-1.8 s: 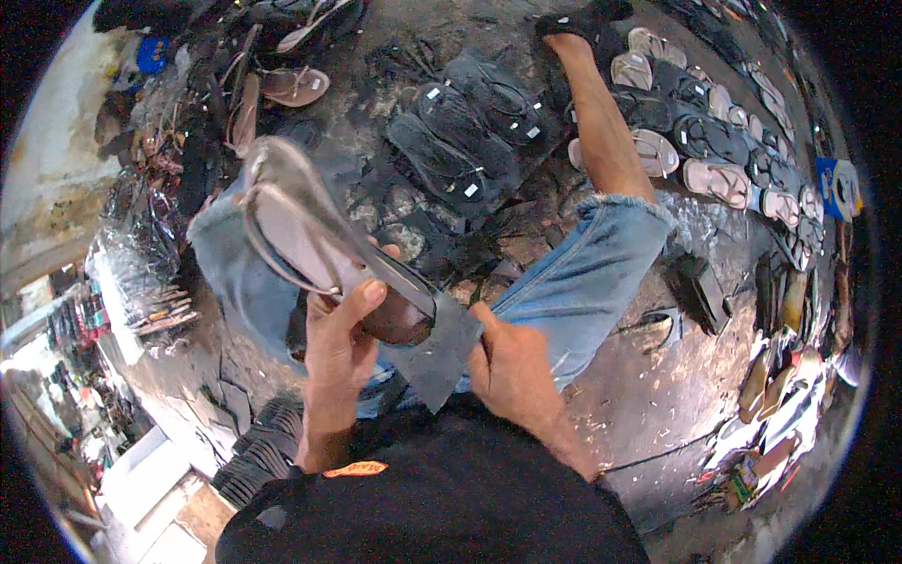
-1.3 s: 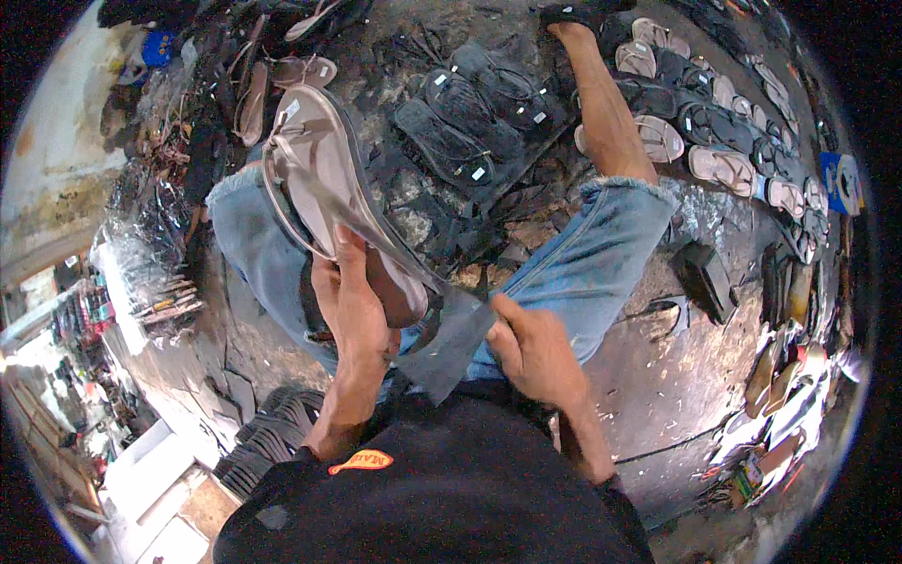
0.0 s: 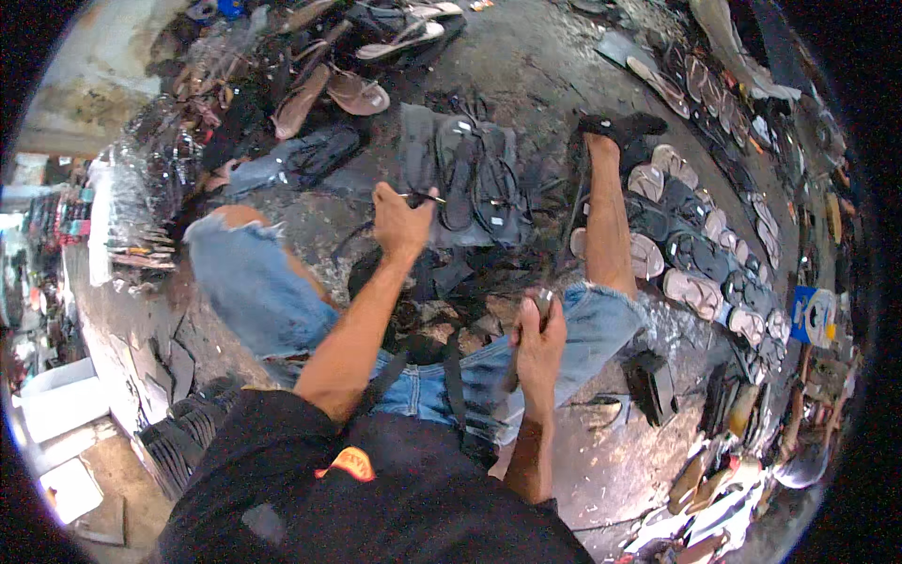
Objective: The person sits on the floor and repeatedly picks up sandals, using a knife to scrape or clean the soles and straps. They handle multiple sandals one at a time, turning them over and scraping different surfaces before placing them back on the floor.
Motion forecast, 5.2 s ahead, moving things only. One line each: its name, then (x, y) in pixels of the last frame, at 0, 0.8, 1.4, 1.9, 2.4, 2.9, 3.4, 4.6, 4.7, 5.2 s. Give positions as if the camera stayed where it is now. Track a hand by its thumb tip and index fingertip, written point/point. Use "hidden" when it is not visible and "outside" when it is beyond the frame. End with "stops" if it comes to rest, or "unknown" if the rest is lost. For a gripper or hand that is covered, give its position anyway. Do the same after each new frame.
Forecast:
long knife: (545, 293) (435, 222) (473, 263) (408, 182) (493, 126) (451, 258) (404, 255) (460, 286) (457, 279) (475, 184)
black sandal: (419, 166) (405, 212) (412, 212) (404, 209) (387, 233) (360, 336) (363, 350) (361, 207) (367, 220) (362, 226)
left hand: (435, 192)/(390, 195) (410, 193)/(413, 203) (417, 198)/(418, 214) (406, 203)/(408, 222) (389, 309)/(362, 269) (350, 239)/(381, 242) (390, 276)/(394, 259) (404, 247)/(418, 231) (412, 275)/(418, 255) (378, 294)/(388, 260)
right hand: (531, 299)/(526, 298) (448, 270)/(473, 285) (472, 261)/(475, 246) (439, 218)/(449, 213) (435, 174)/(433, 185) (478, 360)/(478, 345) (468, 329)/(485, 333) (486, 364)/(504, 362) (493, 363)/(511, 361) (461, 274)/(456, 286)

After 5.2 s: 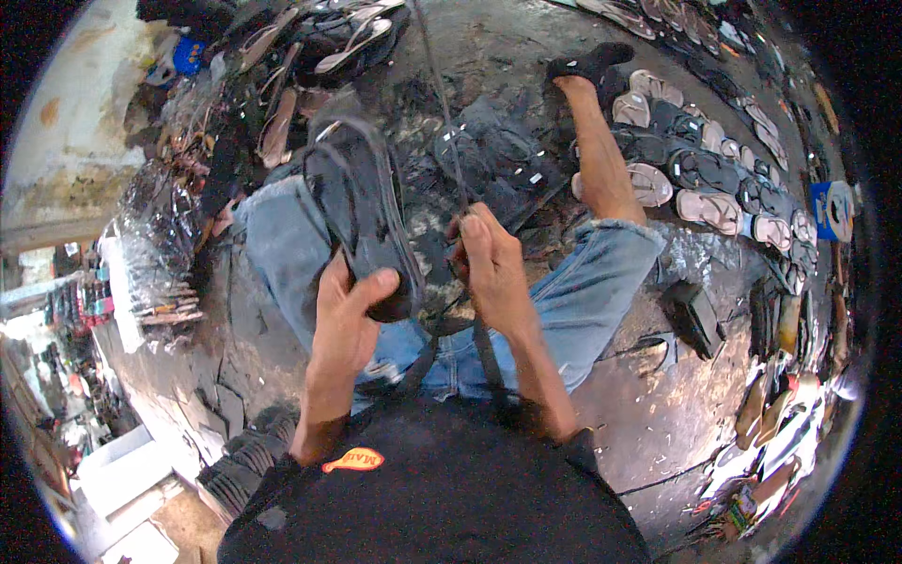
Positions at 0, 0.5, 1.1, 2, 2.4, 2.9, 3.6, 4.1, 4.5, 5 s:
long knife: (451, 148) (382, 162) (492, 102) (339, 145) (474, 132) (458, 365) (352, 259) (459, 141) (442, 268) (602, 288)
black sandal: (359, 219) (361, 234) (412, 241) (348, 225) (404, 269) (387, 352) (382, 331) (350, 192) (373, 249) (284, 123)
left hand: (383, 274)/(388, 243) (354, 256)/(369, 249) (442, 271)/(409, 235) (352, 241)/(367, 248) (367, 226)/(378, 207) (353, 290)/(375, 276) (374, 285)/(384, 273) (358, 203)/(372, 182) (384, 273)/(388, 264) (279, 151)/(300, 129)
right hand: (460, 237)/(461, 252) (433, 227)/(447, 234) (436, 162)/(447, 159) (408, 190)/(430, 196) (427, 202)/(440, 196) (501, 419)/(506, 408) (412, 261)/(427, 262) (479, 265)/(465, 272) (504, 349)/(515, 342) (623, 264)/(599, 280)

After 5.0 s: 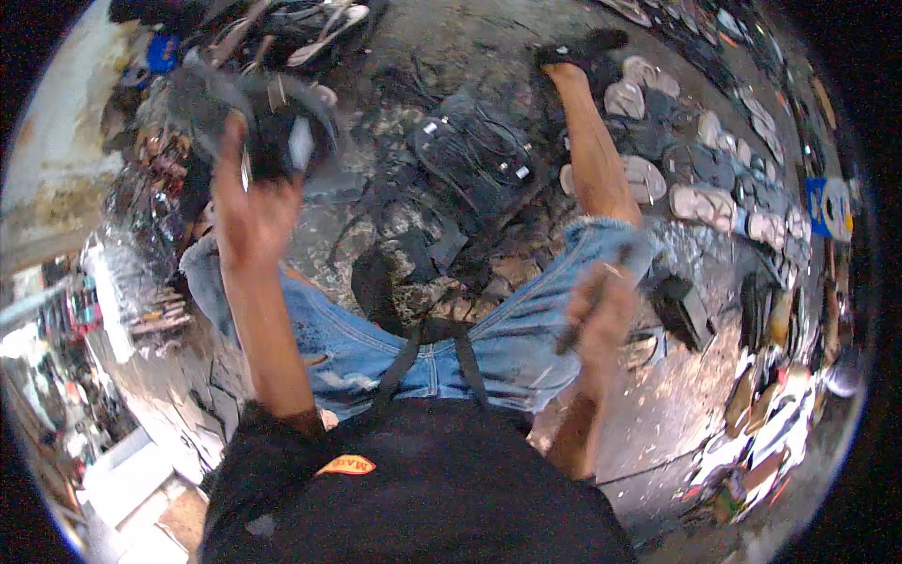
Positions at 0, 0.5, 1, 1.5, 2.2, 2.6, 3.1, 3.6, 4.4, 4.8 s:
long knife: (595, 299) (604, 230) (478, 245) (466, 226) (423, 143) (406, 137) (409, 125) (446, 122) (379, 256) (417, 276)
black sandal: (261, 120) (261, 25) stops
black sandal: (458, 158) (447, 141) (394, 165) (411, 174) (404, 165) (394, 166) (387, 210) (381, 301) (365, 351) (364, 314)
left hand: (253, 157)/(276, 129) (481, 153)/(437, 173) (398, 162)/(408, 181) (415, 171)/(417, 197) (407, 164)/(424, 185) (401, 163)/(421, 181) (384, 204)/(400, 226) (334, 232)/(344, 206) (357, 296)/(365, 278) (308, 258)/(308, 232)
right hand: (618, 276)/(591, 290) (595, 259)/(565, 263) (495, 301)/(507, 305) (475, 225)/(499, 242) (459, 206)/(462, 193) (444, 183)/(450, 164) (423, 156)/(431, 160) (413, 235)/(430, 194) (455, 322)/(472, 306) (447, 192)/(446, 201)

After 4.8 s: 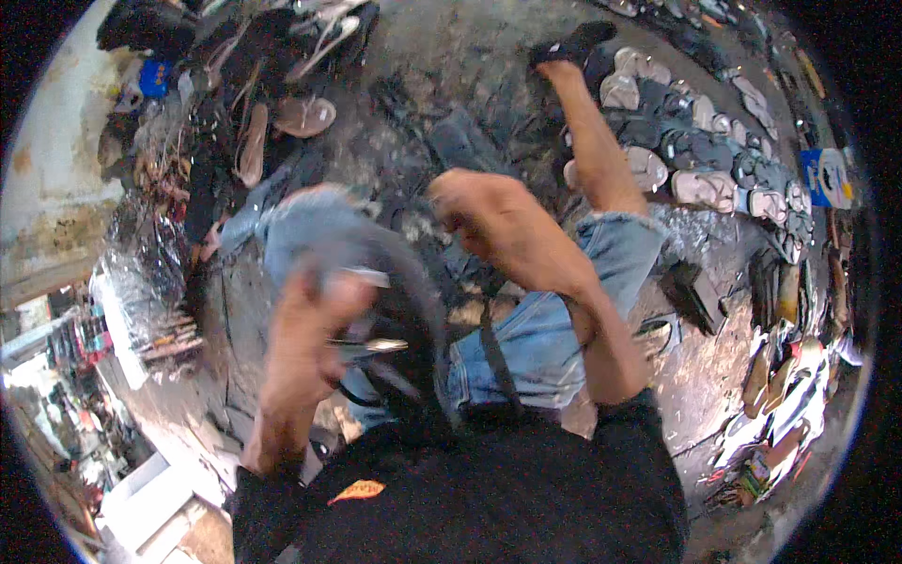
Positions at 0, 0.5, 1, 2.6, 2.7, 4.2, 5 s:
long knife: (432, 282) (480, 301) (435, 237) (470, 343) (471, 347) (470, 243) (386, 295)
black sandal: (388, 324) (351, 232) (383, 255) (398, 370) (399, 373) (370, 231) (356, 275)
left hand: (323, 274)/(319, 248) (382, 257)/(386, 241) (428, 323)/(410, 284) (356, 287)/(393, 280) (365, 292)/(396, 281) (388, 231)/(396, 210) (394, 319)/(390, 293)
right hand: (457, 194)/(455, 203) (521, 389)/(523, 378) (483, 288)/(496, 288) (516, 402)/(521, 389) (517, 400)/(523, 388) (519, 341)/(533, 339) (475, 335)/(480, 323)

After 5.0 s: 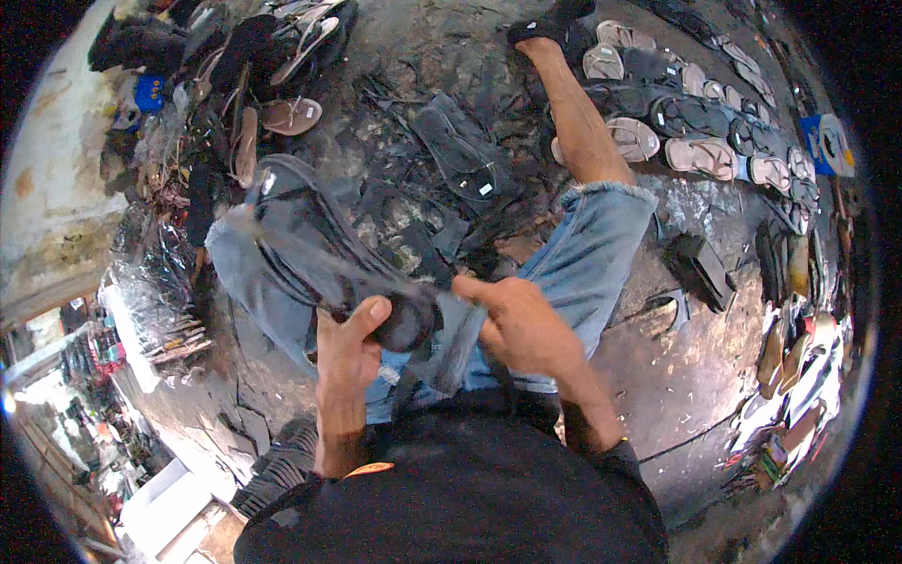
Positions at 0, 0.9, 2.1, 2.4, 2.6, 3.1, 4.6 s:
long knife: (366, 275) (340, 232) (639, 131) (500, 149) (460, 310) (375, 255) (400, 226)
black sandal: (459, 149) (459, 149) (474, 215) (391, 295) (378, 338) (377, 337) (372, 250)
left hand: (374, 297)/(373, 274) (341, 265)/(350, 262) (489, 202)/(443, 157) (378, 250)/(381, 228) (332, 283)/(343, 270) (365, 294)/(369, 280) (377, 280)/(375, 257)
right hand: (456, 311)/(463, 301) (410, 273)/(422, 264) (539, 186)/(549, 169) (473, 269)/(482, 231) (513, 368)/(505, 356) (457, 303)/(463, 289) (484, 304)/(487, 288)

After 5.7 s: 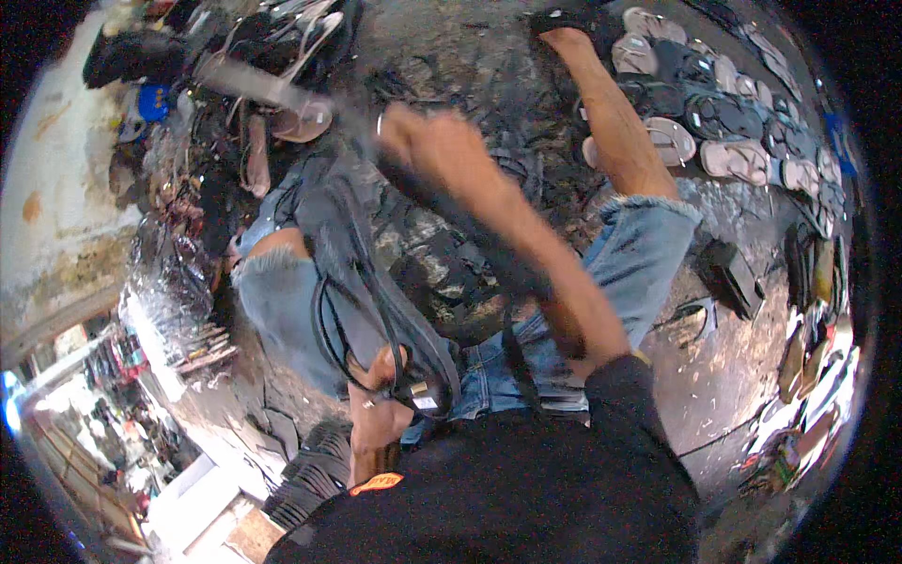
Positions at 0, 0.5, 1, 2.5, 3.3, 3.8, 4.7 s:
long knife: (317, 110) (407, 168) (475, 333) (484, 290) (336, 246) (437, 144) (730, 263)
black sandal: (374, 296) (419, 350) (403, 402) (335, 284) (359, 298) (294, 247) hidden
left hand: (393, 366)/(391, 351) (373, 299)/(380, 264) (360, 334)/(385, 306) (373, 307)/(383, 284) (419, 367)/(402, 308) (322, 319)/(286, 271) (582, 72)/(581, 50)
right hand: (403, 133)/(412, 124) (425, 288)/(440, 268) (525, 398)/(540, 385) (538, 372)/(552, 354) (430, 302)/(433, 270) (488, 199)/(500, 184) (722, 299)/(715, 299)

